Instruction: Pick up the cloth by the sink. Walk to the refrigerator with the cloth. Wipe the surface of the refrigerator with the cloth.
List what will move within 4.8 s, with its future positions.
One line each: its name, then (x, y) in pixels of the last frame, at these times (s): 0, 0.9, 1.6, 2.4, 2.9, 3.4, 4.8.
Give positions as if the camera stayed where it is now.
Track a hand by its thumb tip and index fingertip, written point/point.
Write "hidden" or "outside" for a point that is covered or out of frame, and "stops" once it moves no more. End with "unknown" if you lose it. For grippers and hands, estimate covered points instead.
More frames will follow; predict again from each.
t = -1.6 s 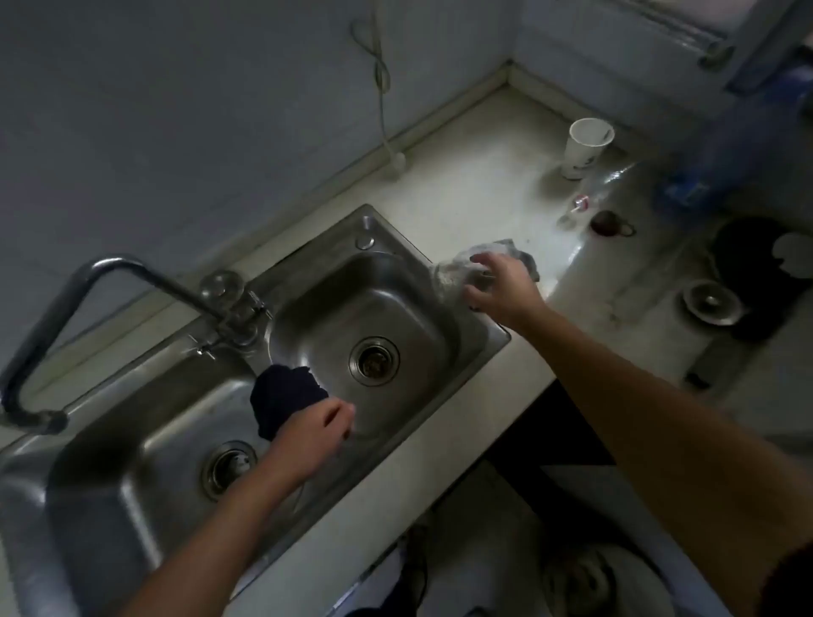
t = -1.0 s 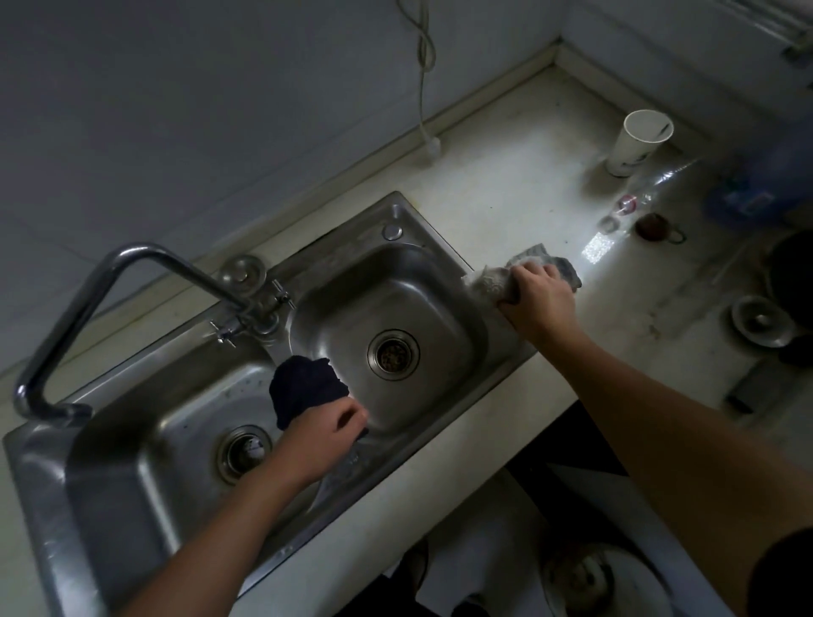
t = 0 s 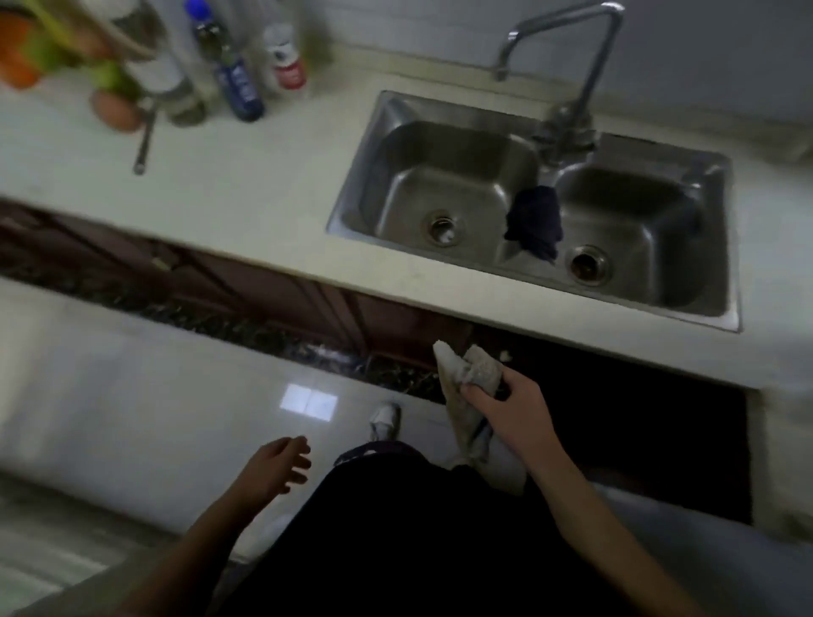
stained grey-beige cloth: (469, 394) (88, 345) outside outside outside outside outside
left hand: (300, 441)/(308, 460) (34, 505)/(56, 509) outside outside outside outside outside
right hand: (462, 381)/(471, 364) (88, 344)/(85, 331) outside outside outside outside outside

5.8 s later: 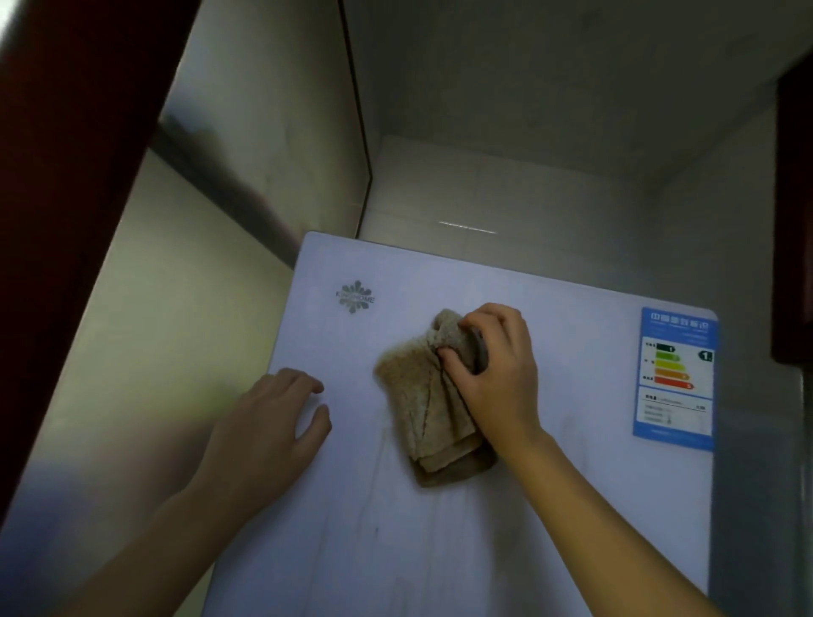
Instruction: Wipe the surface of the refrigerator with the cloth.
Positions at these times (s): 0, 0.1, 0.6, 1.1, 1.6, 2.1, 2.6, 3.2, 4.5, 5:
stained grey-beige cloth: (436, 399) (432, 402) (425, 403) (412, 419) (397, 434) (433, 392) (410, 435) (417, 397) (534, 492) (500, 483)
left hand: (323, 410)/(320, 399) (321, 416)/(317, 403) (320, 437)/(316, 415) (317, 448)/(316, 416) (313, 457)/(316, 417) (307, 467)/(311, 427) (308, 466)/(312, 425) (306, 469)/(310, 430) (347, 463)/(343, 418) (349, 462)/(344, 421)
right hand: (447, 349)/(464, 329) (444, 351)/(454, 330) (441, 352)/(444, 336) (395, 406)/(428, 347) (377, 431)/(396, 379) (420, 375)/(443, 338) (397, 422)/(407, 380) (407, 383)/(418, 341) (518, 487)/(520, 433) (484, 484)/(474, 430)

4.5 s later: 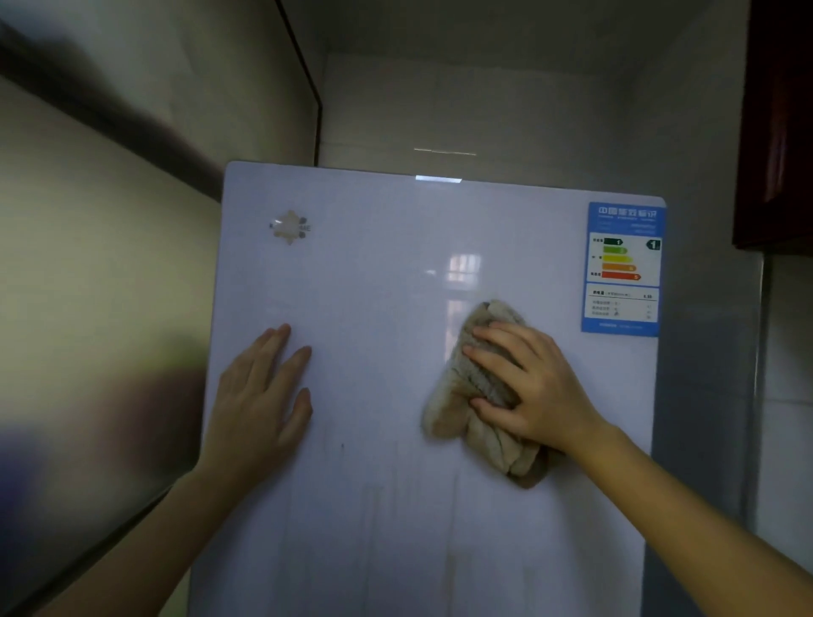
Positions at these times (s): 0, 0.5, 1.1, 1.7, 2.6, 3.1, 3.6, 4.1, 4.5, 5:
stained grey-beige cloth: (486, 394) (453, 390) (407, 403) (341, 347) (359, 409) (398, 424) (457, 462) (514, 452) (566, 418) (598, 426)
left hand: (303, 389)/(298, 350) (306, 388)/(299, 352) (268, 393)/(264, 355) (266, 396)/(263, 356) (267, 398)/(264, 361) (282, 405)/(279, 367) (356, 386)/(352, 348) (366, 392)/(355, 350) (409, 404)/(398, 365) (406, 403)/(396, 363)
right hand: (472, 391)/(471, 342) (438, 393)/(426, 344) (390, 410)/(370, 371) (324, 352)/(306, 310) (348, 413)/(335, 373) (388, 425)/(381, 381) (444, 468)/(434, 421) (500, 452)/(502, 401) (554, 402)/(573, 359) (585, 411)/(603, 368)

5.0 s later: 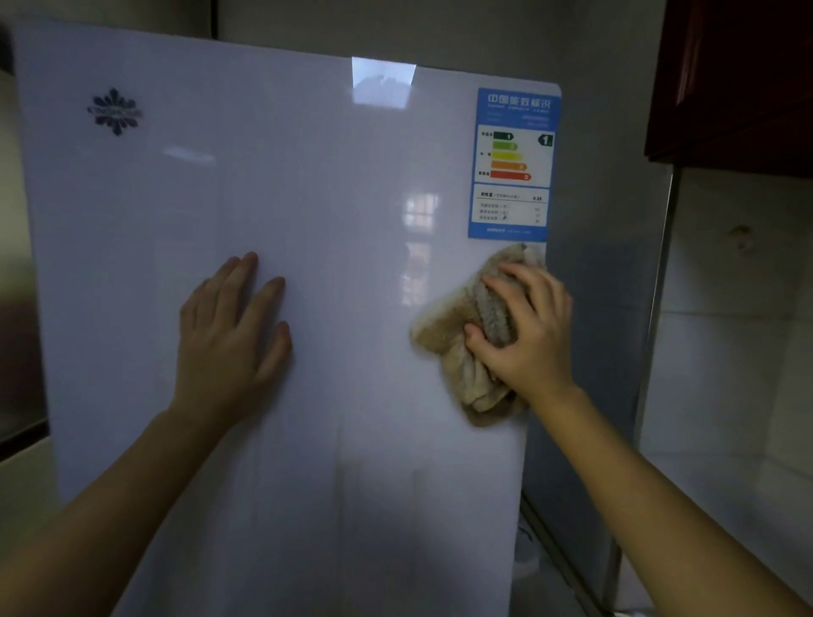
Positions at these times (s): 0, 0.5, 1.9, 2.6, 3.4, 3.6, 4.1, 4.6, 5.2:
stained grey-beige cloth: (483, 335) (474, 333) (240, 321) (205, 435) (264, 399) (283, 458) (331, 426) (351, 433) (339, 499)
left hand: (278, 320)/(267, 279) (274, 323)/(267, 281) (119, 361)/(121, 318) (101, 398)/(98, 352) (141, 403)/(144, 363) (158, 415)/(157, 372) (195, 447)/(188, 401) (213, 462)/(209, 413) (225, 469)/(212, 422)
right hand: (471, 321)/(491, 277) (462, 320)/(477, 275) (222, 323)/(215, 270) (187, 440)/(173, 405) (256, 398)/(253, 349) (272, 461)/(263, 420) (318, 421)/(322, 375) (336, 426)/(347, 381) (328, 498)/(339, 457)

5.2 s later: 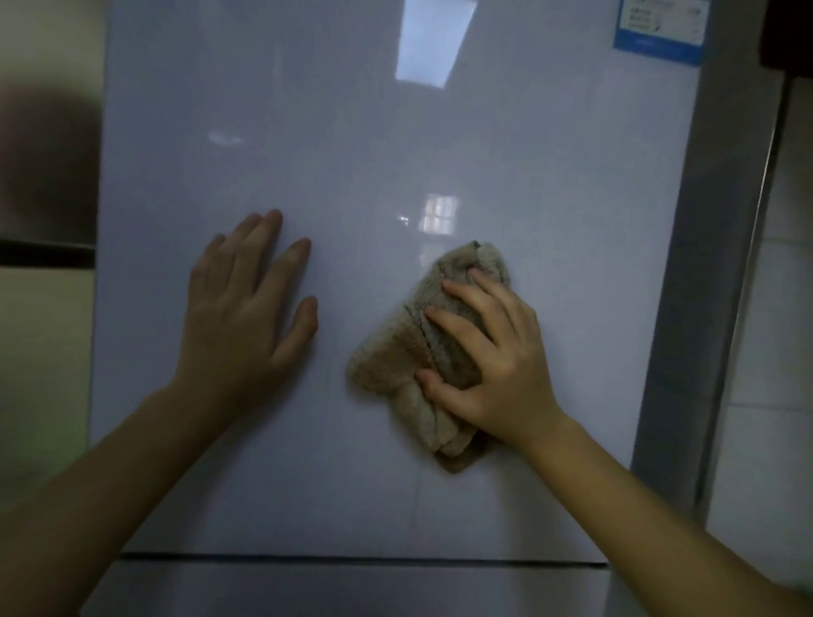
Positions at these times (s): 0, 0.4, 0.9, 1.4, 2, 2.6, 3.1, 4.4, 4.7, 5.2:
stained grey-beige cloth: (434, 356) (434, 391) (497, 427) (488, 500) (492, 520) (554, 556) (465, 557) (228, 496) (196, 501) (133, 477)
left hand: (305, 293)/(292, 240) (298, 361)/(284, 307) (328, 453)/(315, 393) (323, 529)/(317, 469) (323, 528)/(317, 466) (328, 565)/(321, 500) (260, 570)/(254, 506) outside/(149, 563) outside/(140, 566) outside/(139, 582)
right hand: (420, 355)/(436, 306) (421, 386)/(442, 337) (488, 416)/(516, 370) (476, 490)/(493, 442) (486, 509)/(505, 462) (548, 541)/(572, 500) (451, 544)/(467, 500) (214, 503)/(196, 449) (172, 517)/(161, 454) (101, 488)/(99, 426)

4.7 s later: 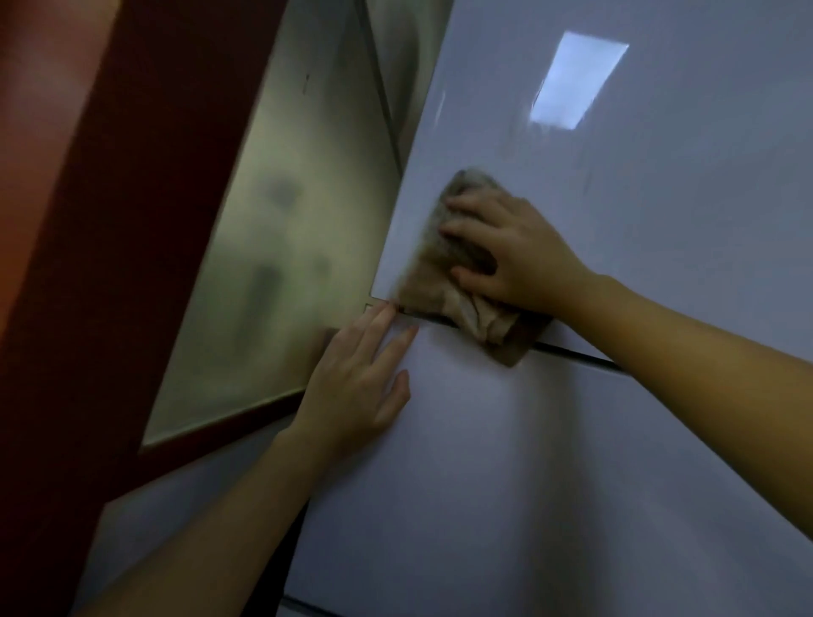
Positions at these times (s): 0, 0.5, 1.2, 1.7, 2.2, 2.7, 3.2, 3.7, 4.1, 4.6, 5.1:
stained grey-beige cloth: (466, 267) (422, 240) (554, 345) (608, 242) (545, 193) (559, 149) (618, 68) outside outside outside outside
left hand: (402, 366)/(404, 323) (398, 380)/(400, 336) (411, 374)/(409, 334) (452, 262)/(447, 228) (459, 182)/(456, 155) (462, 131)/(461, 110) (523, 21)/(512, 4) outside outside outside outside
right hand: (453, 269)/(447, 225) (407, 235)/(411, 193) (544, 332)/(544, 291) (604, 220)/(621, 185) (531, 185)/(522, 147) (550, 145)/(535, 116) (603, 69)/(589, 47) outside (672, 2)/outside outside outside

